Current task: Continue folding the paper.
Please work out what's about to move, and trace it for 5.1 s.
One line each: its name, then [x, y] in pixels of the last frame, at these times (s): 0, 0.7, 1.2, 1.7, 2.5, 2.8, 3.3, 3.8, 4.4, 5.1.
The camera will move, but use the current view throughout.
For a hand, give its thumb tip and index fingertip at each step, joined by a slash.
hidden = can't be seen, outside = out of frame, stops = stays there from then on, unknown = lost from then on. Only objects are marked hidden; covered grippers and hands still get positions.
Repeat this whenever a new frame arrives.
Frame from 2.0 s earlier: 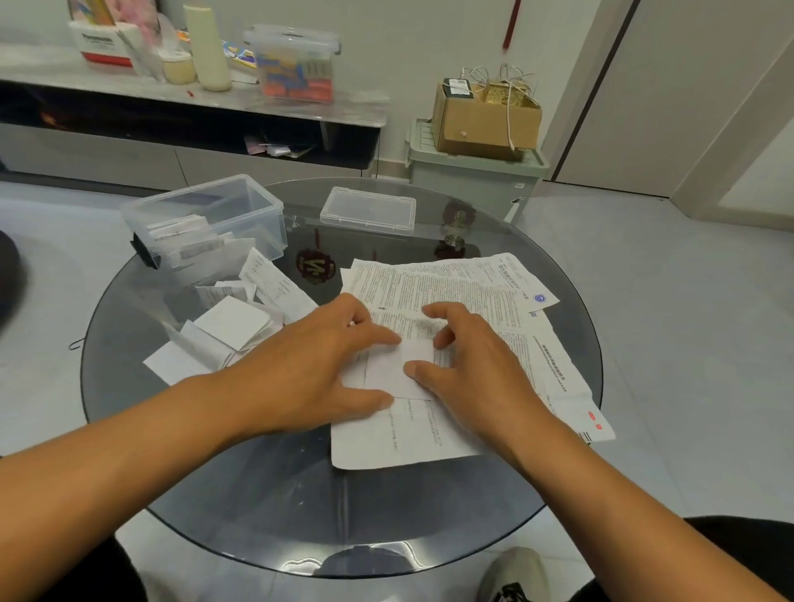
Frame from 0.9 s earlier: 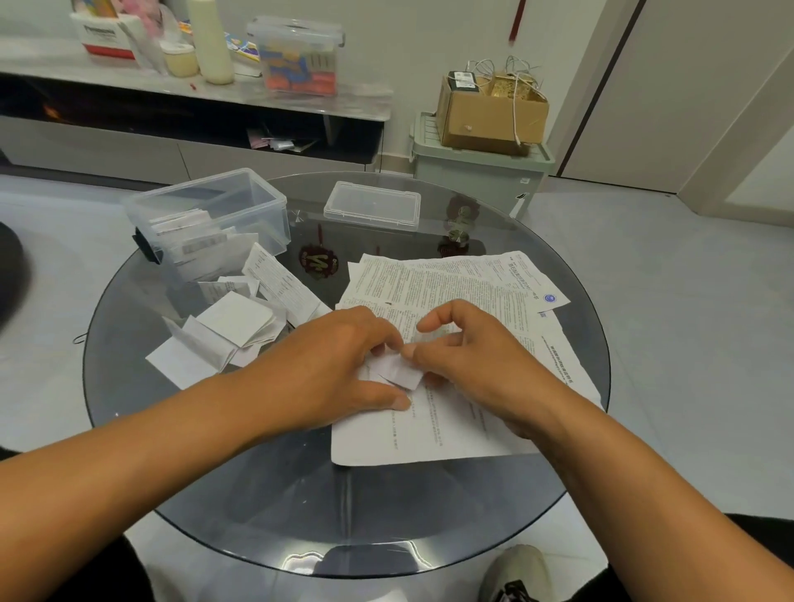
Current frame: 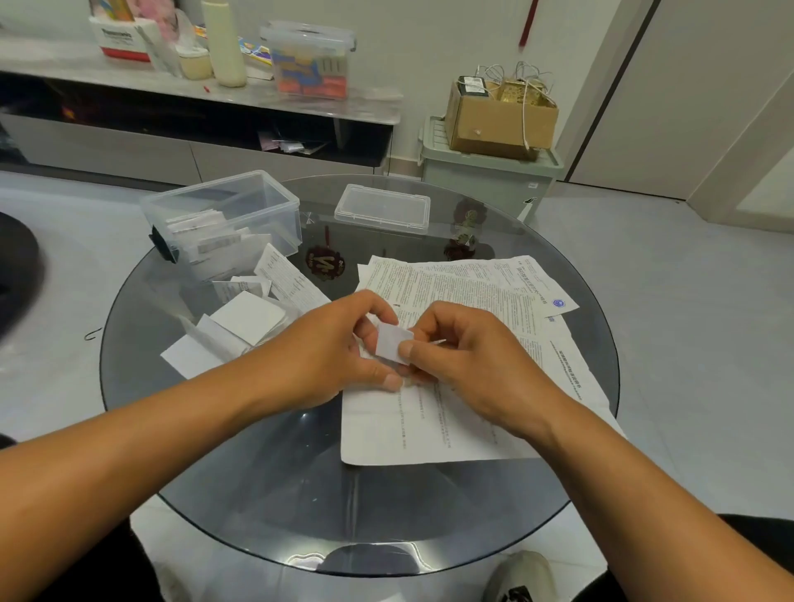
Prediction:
small white paper slip: [393, 343] [282, 318] [293, 351] hidden hidden hidden hidden [313, 373] stops
thin densely printed leaflet: [453, 292] [453, 292] [453, 292] [446, 308] [465, 328] [436, 340] [415, 374] [431, 339] [436, 346] [429, 350]
left hand: [403, 378]/[400, 326] [284, 321]/[274, 297] [289, 351]/[288, 331] [364, 378]/[387, 277] [399, 395]/[416, 395] [400, 399]/[410, 394] [393, 374]/[416, 346] [419, 372]/[418, 257] [416, 364]/[423, 348] [421, 377]/[419, 348]
right hand: [400, 346]/[412, 356] [358, 329]/[353, 292] [390, 349]/[378, 317] [435, 355]/[433, 358] [467, 351]/[504, 285] [424, 351]/[497, 260] [459, 398]/[417, 347] [444, 335]/[470, 288] [425, 391]/[430, 331] [438, 342]/[443, 322]

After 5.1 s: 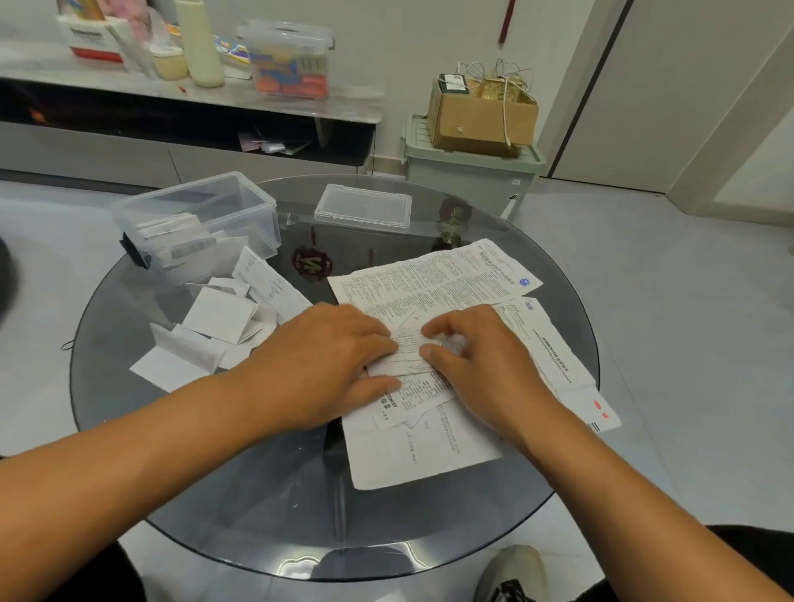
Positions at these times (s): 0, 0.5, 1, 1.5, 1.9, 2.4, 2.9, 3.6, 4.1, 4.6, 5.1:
small white paper slip: [294, 376] [294, 376] [294, 376] [294, 376] [290, 378] [305, 291] [267, 306] [220, 280] hidden hidden hidden
thin densely printed leaflet: [407, 350] [426, 304] [375, 312] [200, 209] [207, 280] [254, 308] hidden hidden hidden hidden hidden
folded white paper slip: [240, 393] [240, 393] [240, 393] [240, 393] [240, 393] [240, 393] [240, 393] [253, 396] [222, 290] [93, 258] [54, 260]
half-open folded white paper: [176, 359] [176, 359] [176, 359] [176, 359] [176, 359] [176, 359] [176, 359] [176, 359] [176, 359] [176, 359] [177, 282]
stack of folded papers: hidden hidden hidden hidden hidden hidden [257, 313] [215, 283] [253, 304] [131, 263] [92, 263]
left hand: [403, 377]/[401, 347] [399, 301]/[381, 345] [367, 303]/[386, 297] [190, 196]/[212, 192] [201, 266]/[224, 276] [245, 301]/[270, 298] [261, 299]/[285, 298] [208, 266]/[217, 281] [247, 283]/[269, 297] [111, 245]/[136, 258] [74, 258]/[95, 271]
right hand: [420, 341]/[425, 321] [438, 300]/[432, 295] [390, 315]/[395, 279] [274, 320]/[290, 315] [264, 402]/[290, 371] [313, 287]/[283, 272] [264, 289]/[272, 304] [267, 405]/[281, 379] [259, 289]/[279, 284] [170, 357]/[205, 294] [232, 287]/[237, 288]

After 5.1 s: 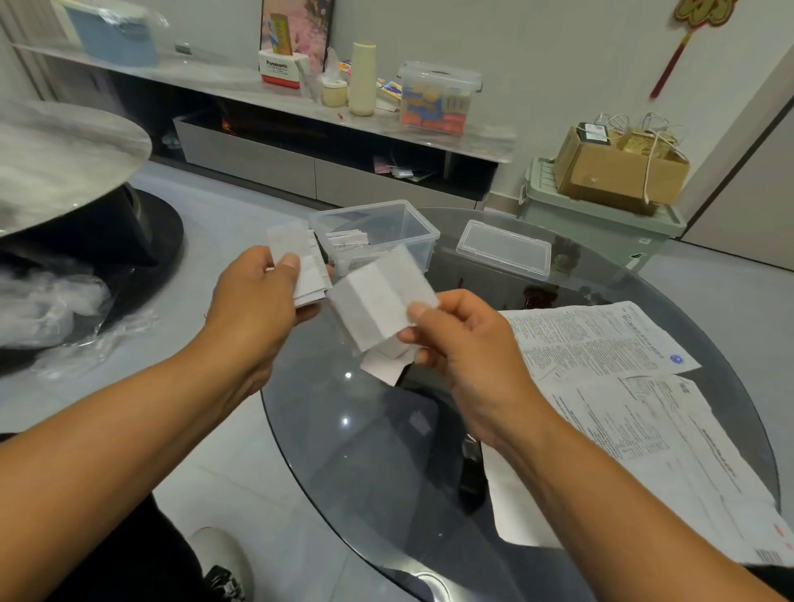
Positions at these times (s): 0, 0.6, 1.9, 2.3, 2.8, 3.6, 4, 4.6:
half-open folded white paper: [382, 298] [397, 318] [308, 304] hidden hidden hidden hidden hidden
square folded white paper: hidden hidden [373, 331] [355, 289] [325, 296] hidden hidden hidden
folded white paper slip: [387, 362] [387, 362] [387, 362] [387, 362] [395, 368] [400, 332] [395, 325] [390, 317]
stack of folded papers: [299, 263] [392, 329] [316, 308] [350, 300] [326, 301] [386, 335] [388, 332] [384, 325]
left hand: [288, 257]/[299, 270] [386, 311]/[398, 295] [309, 294]/[320, 286] [333, 289]/[352, 275] [309, 287]/[322, 276] [376, 316]/[404, 311] [390, 324]/[414, 312] [379, 307]/[397, 299]
right hand: [412, 308]/[416, 310] [400, 339]/[401, 340] [376, 339]/[399, 340] [369, 292]/[368, 314] [362, 375]/[389, 337] [395, 304]/[391, 318] [402, 289]/[390, 298] [389, 315]/[405, 313]

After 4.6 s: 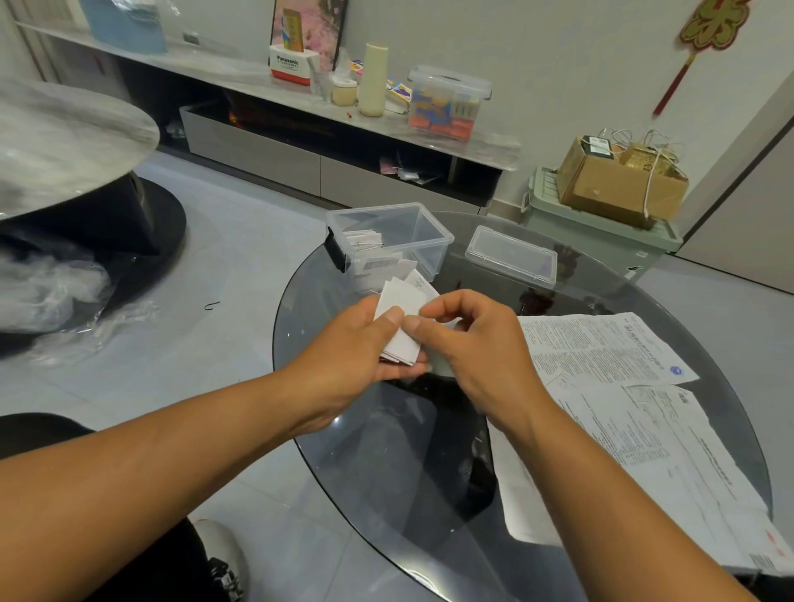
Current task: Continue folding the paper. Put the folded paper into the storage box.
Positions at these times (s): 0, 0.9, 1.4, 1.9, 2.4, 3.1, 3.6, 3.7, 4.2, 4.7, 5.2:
clear plastic storage box: [390, 243] [390, 243] [390, 243] [390, 243] [390, 243] [390, 243] [390, 243] [390, 243] [395, 250] [414, 328] [422, 339]
folded white paper slip: [402, 318] [322, 287] hidden hidden hidden hidden hidden hidden hidden hidden hidden
folded paper with barcode: hidden [399, 296] [355, 293] [345, 308] hidden hidden hidden hidden hidden hidden hidden
long folded printed paper: [421, 284] [421, 284] [421, 284] [421, 307] [394, 303] [396, 328] hidden hidden hidden hidden hidden
stack of folded papers: [401, 325] [323, 291] [352, 298] [346, 309] [360, 319] [400, 328] [403, 298] [414, 300] [440, 273] [439, 263] [422, 293]
left hand: [397, 308]/[413, 300] [310, 282]/[326, 275] [337, 290]/[354, 282] [337, 299]/[353, 295] [359, 307]/[376, 302] [386, 307]/[412, 314] [393, 297]/[409, 290] [403, 311]/[414, 319] [368, 266]/[382, 254] [390, 358]/[401, 298] [402, 368]/[400, 311]
right hand: [406, 316]/[422, 314] [381, 298]/[408, 278] [363, 288]/[358, 317] [411, 313]/[448, 303] [399, 300]/[411, 284] [413, 317]/[394, 313] [404, 290]/[393, 313] [418, 286]/[416, 302] [437, 276]/[441, 277] [433, 268]/[442, 263] [436, 289]/[442, 297]

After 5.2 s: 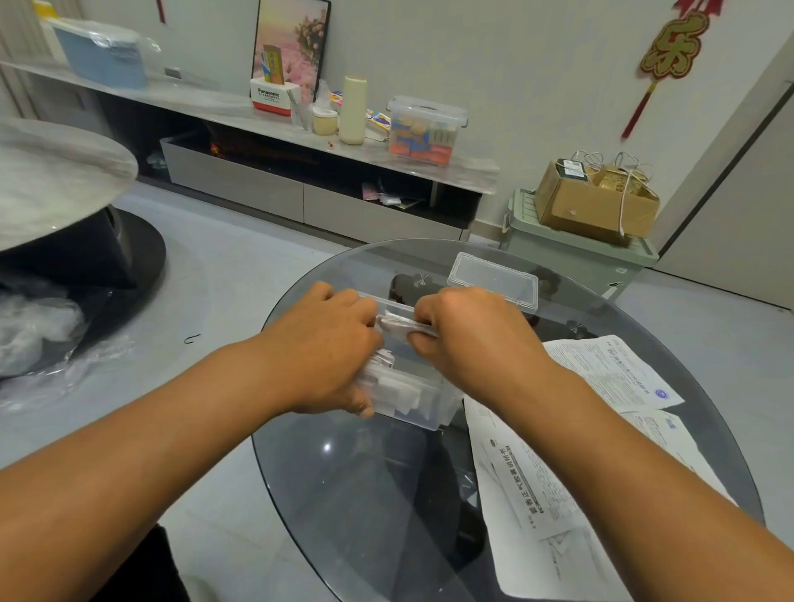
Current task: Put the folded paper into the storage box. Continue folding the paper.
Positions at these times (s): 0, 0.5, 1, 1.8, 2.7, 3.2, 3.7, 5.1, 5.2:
clear plastic storage box: [404, 376] [396, 380] [389, 373] [396, 362] [387, 278] [391, 292] stops
stack of folded papers: [404, 324] [378, 348] [374, 344] [384, 336] [349, 280] stops
small printed instruction leaflet: [533, 484] [533, 484] [533, 484] [533, 484] [556, 464] [565, 463] [527, 423] [541, 433] [532, 442]
left hand: [384, 409]/[381, 347] [368, 406]/[384, 342] [369, 377]/[366, 329] [370, 369]/[358, 350] [422, 345]/[439, 299] [573, 504]/[537, 417] [483, 398]/[468, 378] [503, 430]/[490, 430] [495, 423]/[501, 414]
right hand: [416, 325]/[423, 333] [400, 322]/[403, 333] [400, 340]/[395, 354] [398, 354]/[395, 354] [517, 398]/[518, 371] [558, 411]/[531, 380] [497, 480]/[509, 393] [512, 441]/[511, 430] [517, 423]/[516, 430]

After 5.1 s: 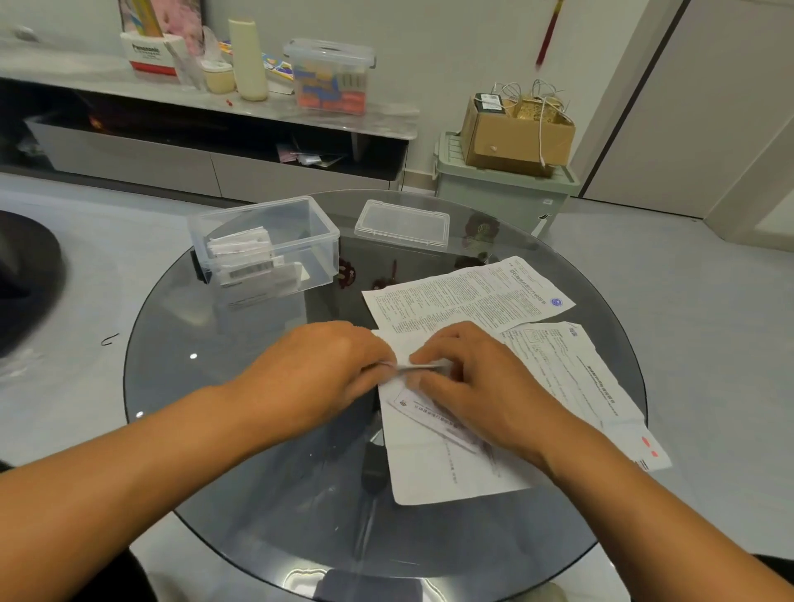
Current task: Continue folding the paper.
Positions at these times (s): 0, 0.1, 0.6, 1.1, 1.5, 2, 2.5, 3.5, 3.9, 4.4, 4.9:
small printed instruction leaflet: [412, 360] [401, 370] [399, 368] [410, 358] [365, 344] [348, 360] [307, 333] [304, 344] stops
small leaflet with green dot: [432, 416] [432, 416] [432, 416] [432, 416] [432, 416] [442, 405] [452, 395] [451, 379] [442, 386] [441, 382] [460, 379]
left hand: [396, 367]/[391, 370] [390, 362]/[397, 351] [391, 392]/[392, 377] [408, 408]/[414, 349] [385, 349]/[373, 319] [360, 366]/[367, 353] [287, 342]/[310, 327] [426, 398]/[428, 317] [414, 400]/[412, 386] [424, 380]/[437, 341] [420, 383]/[420, 380]
right hand: [408, 376]/[412, 366] [412, 358]/[414, 364] [417, 346]/[431, 369] [426, 343]/[409, 322] [412, 360]/[389, 314] [382, 383]/[362, 356] [431, 403]/[445, 324] [440, 368]/[444, 336] [433, 388]/[436, 356] [443, 378]/[459, 380] [443, 391]/[441, 369]

